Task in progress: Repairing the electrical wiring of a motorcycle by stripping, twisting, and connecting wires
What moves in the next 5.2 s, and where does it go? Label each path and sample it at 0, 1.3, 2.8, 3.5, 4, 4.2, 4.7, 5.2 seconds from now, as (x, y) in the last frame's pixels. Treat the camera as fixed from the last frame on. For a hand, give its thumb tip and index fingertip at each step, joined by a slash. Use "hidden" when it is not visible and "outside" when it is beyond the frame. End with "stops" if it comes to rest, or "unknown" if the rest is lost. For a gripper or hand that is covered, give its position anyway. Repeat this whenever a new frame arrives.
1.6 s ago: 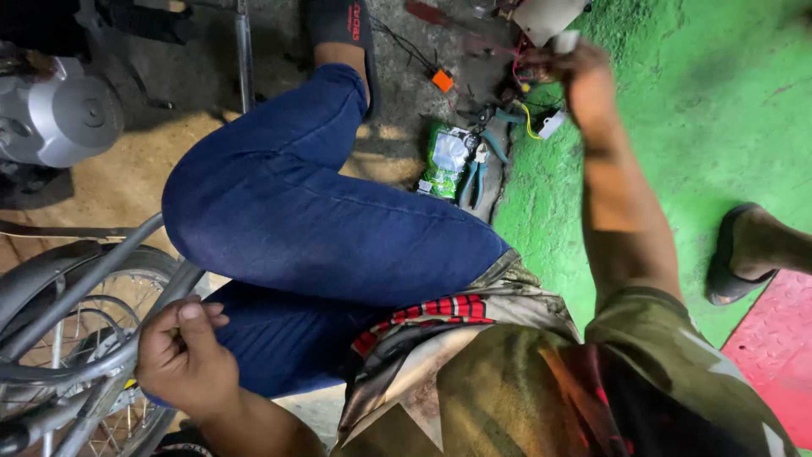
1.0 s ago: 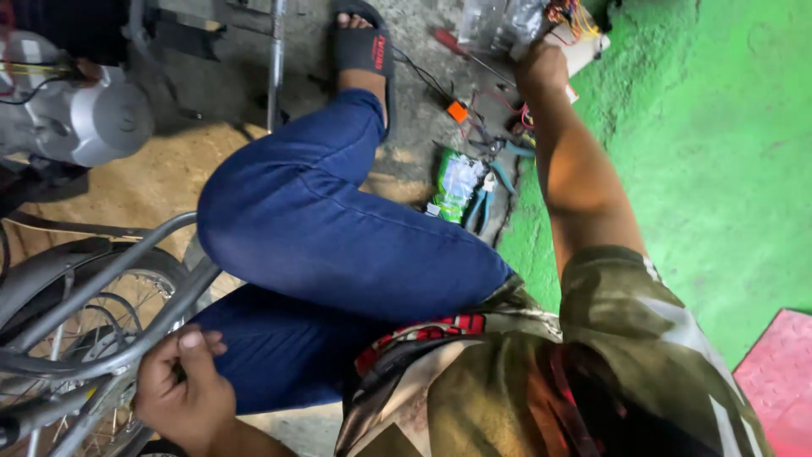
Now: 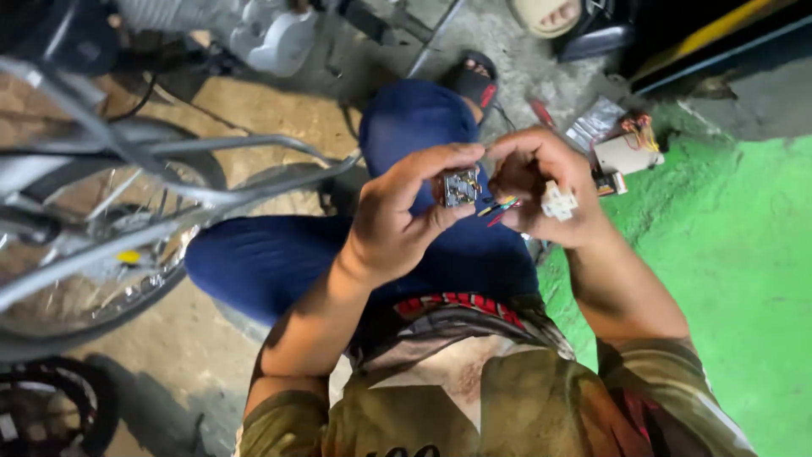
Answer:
white connector with colored wires: (557, 202) (447, 187) (434, 184) (398, 169) (397, 171) (403, 155) (397, 156) hidden
clear cube relay: (459, 187) (406, 191) (400, 196) (382, 171) (380, 170) (379, 162) (394, 157) (392, 150)
left hand: (478, 207)/(469, 154) (416, 214)/(409, 159) (421, 213)/(403, 159) (359, 155)/(379, 155) (354, 156)/(372, 156) (364, 147)/(378, 154) (368, 127)/(381, 150) (361, 126)/(383, 145)
right hand: (500, 226)/(493, 148) (446, 200)/(439, 166) (435, 189)/(429, 165) (401, 175)/(388, 160) (400, 181)/(389, 163) (412, 162)/(397, 148) (392, 125)/(432, 156) (395, 118)/(431, 149)

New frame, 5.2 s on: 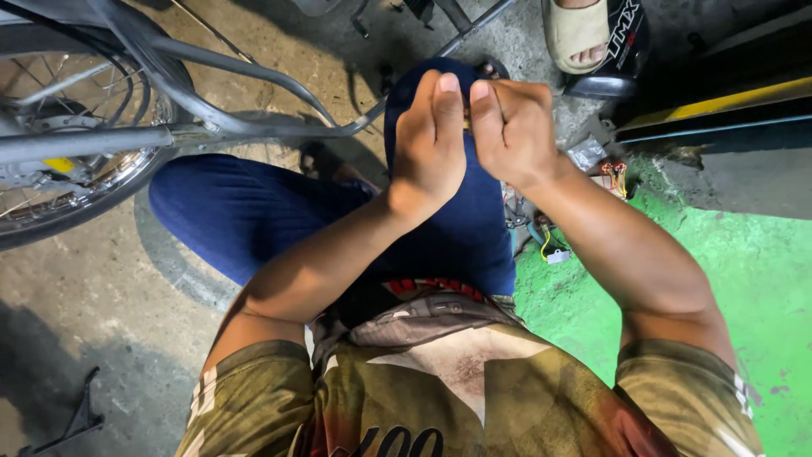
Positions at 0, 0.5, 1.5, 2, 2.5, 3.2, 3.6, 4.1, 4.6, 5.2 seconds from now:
white connector with colored wires: hidden hidden (530, 157) hidden hidden (506, 128) stops
clear cube relay: (464, 117) (479, 92) (579, 136) (658, 163) (618, 67) (533, 87) (572, 102) (538, 146) (492, 138) (486, 145)
orange socket with terminal-tipped wires: (608, 169) (608, 169) hidden hidden hidden (622, 153) (606, 139) (568, 152) (535, 152) (520, 150)
orange socket with colored wires: (620, 168) (620, 168) hidden hidden hidden hidden (582, 161) (536, 177) (510, 187) (498, 181)
left hand: (445, 82)/(451, 109) (455, 66)/(463, 89) (580, 108)/(566, 118) (663, 144)/(647, 145) (652, 24)/(595, 49) (535, 89)/(532, 76) (580, 112)/(591, 91) (526, 133)/(548, 117) (500, 170)/(515, 111) (493, 169)/(511, 125)
right hand: (481, 84)/(501, 128) (500, 63)/(509, 112) (573, 120)/(578, 143) (640, 161)/(646, 198) (607, 204)/(610, 214) (618, 155)/(628, 155) (618, 145)/(622, 122) (583, 168)/(573, 131) (551, 167)/(540, 132) (532, 159)/(524, 131)

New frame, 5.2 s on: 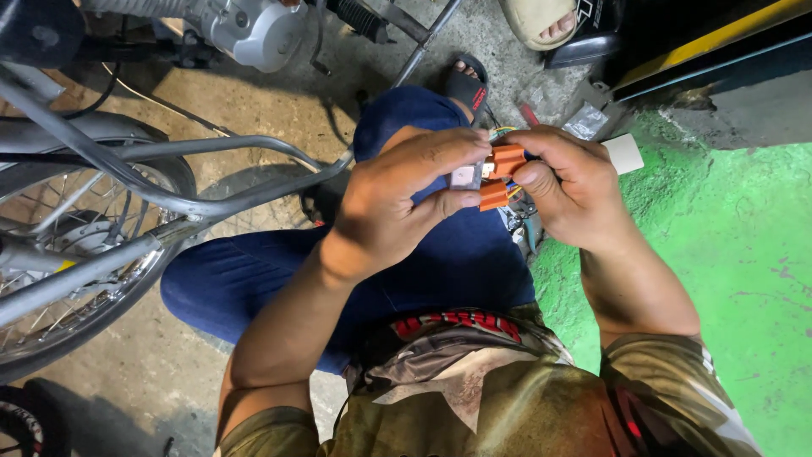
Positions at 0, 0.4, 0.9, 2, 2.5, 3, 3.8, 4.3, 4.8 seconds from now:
clear cube relay: (466, 175) (462, 177) (447, 172) (404, 172) (408, 193) hidden hidden hidden hidden
orange socket with terminal-tipped wires: (507, 160) (495, 160) (484, 167) (431, 179) (423, 186) (419, 199) (427, 240) (383, 249) (371, 249)
orange socket with colored wires: (494, 196) (488, 198) (470, 200) (424, 212) (449, 187) (490, 183) hidden hidden hidden
left hand: (480, 195)/(485, 152) (477, 196)/(472, 148) (468, 223)/(451, 135) (410, 171)/(411, 151) (436, 199)/(419, 173) (442, 190)/(436, 162) (414, 185)/(425, 186) (413, 183)/(401, 199) (413, 195)/(416, 215)
right hand: (520, 172)/(506, 143) (506, 168)/(489, 142) (491, 187)/(482, 150) (433, 199)/(430, 164) (458, 184)/(469, 169) (480, 187)/(485, 187) (462, 177)/(471, 131) (462, 163)/(447, 160) (467, 121)/(478, 118)

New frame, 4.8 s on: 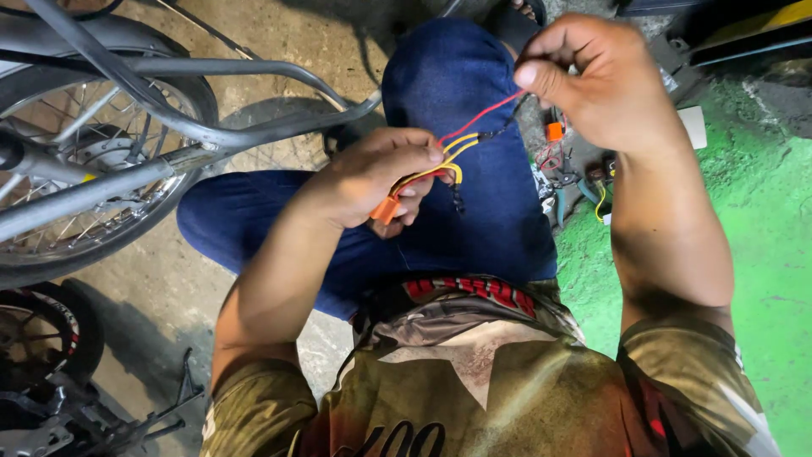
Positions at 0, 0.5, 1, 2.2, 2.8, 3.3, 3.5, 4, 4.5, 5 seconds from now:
orange socket with terminal-tipped wires: (386, 209) (400, 200) (424, 205) (406, 163) (421, 203) (409, 185) (425, 173) (394, 228) (430, 176) (404, 194)
orange socket with colored wires: hidden hidden hidden (500, 137) (546, 193) (565, 166) (578, 147) (744, 113) (719, 124) (719, 124)
left hand: (439, 155)/(439, 177) (428, 143)/(431, 149) (441, 149)/(435, 142) (444, 165)/(447, 102) (445, 211)/(451, 174) (435, 191)/(432, 193) (431, 185)/(418, 208) (418, 192)/(444, 171) (393, 131)/(396, 78) (242, 189)/(235, 117)
right hand: (514, 73)/(527, 70) (489, 133)/(498, 122) (493, 118)/(521, 99) (485, 142)/(488, 116) (500, 216)/(481, 175) (557, 188)/(521, 138) (576, 158)/(556, 136) (716, 106)/(735, 96) (427, 188)/(424, 154) (412, 189)/(417, 164)

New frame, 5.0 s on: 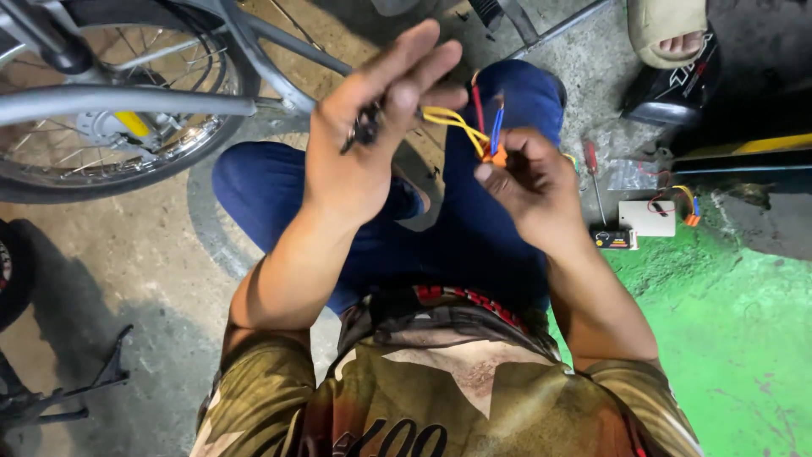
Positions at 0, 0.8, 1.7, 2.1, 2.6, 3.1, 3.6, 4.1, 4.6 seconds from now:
orange socket with terminal-tipped wires: (495, 156) (473, 161) (512, 40) (503, 19) outside outside outside outside outside
left hand: (408, 90)/(422, 36) (323, 140)/(303, 77) (238, 86)/(189, 45) (415, 17)/outside outside outside (448, 102)/(447, 101) (480, 64)/(457, 4) outside
right hand: (479, 171)/(490, 150) (458, 176)/(468, 145) (485, 52)/(489, 58) (504, 9)/(475, 4) (452, 1)/outside outside outside outside outside

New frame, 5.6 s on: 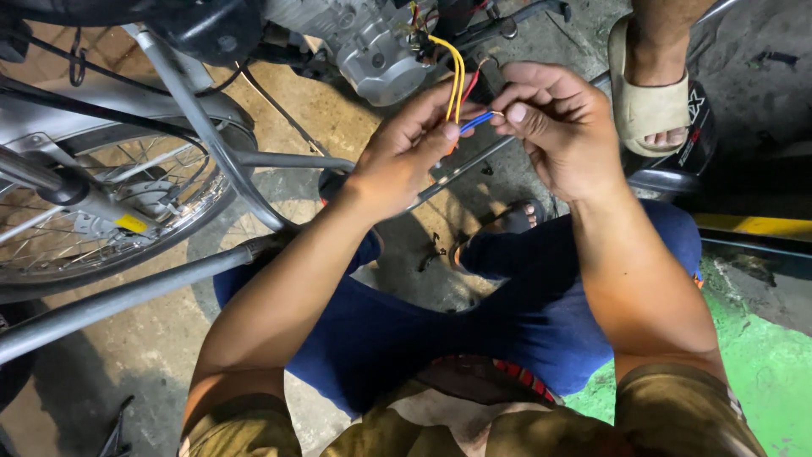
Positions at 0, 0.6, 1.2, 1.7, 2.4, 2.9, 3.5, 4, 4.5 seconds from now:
white connector with colored wires: hidden hidden hidden (565, 226) (586, 237) (627, 245) (637, 265) (615, 256) (644, 257)
clear cube relay: hidden hidden hidden (320, 208) (352, 231) hidden hidden hidden hidden
orange socket with terminal-tipped wires: (449, 140) (447, 148) (340, 150) (330, 179) (313, 225) (482, 240) (614, 295) (622, 275) (654, 276)
left hand: (458, 130)/(468, 82) (467, 142)/(456, 150) (367, 163)/(369, 155) (291, 193)/(281, 207) (321, 214)/(318, 234) (498, 263)/(495, 266) (648, 299)/(642, 278) (655, 270)/(634, 266) (680, 275)/(669, 276)
right hand: (508, 113)/(507, 74) (482, 134)/(477, 126) (621, 227)/(596, 226) (598, 294)/(601, 294) (652, 279)/(644, 279) (663, 275)/(655, 269) (664, 305)/(670, 290) (593, 319)/(587, 324) (535, 324)/(541, 332)

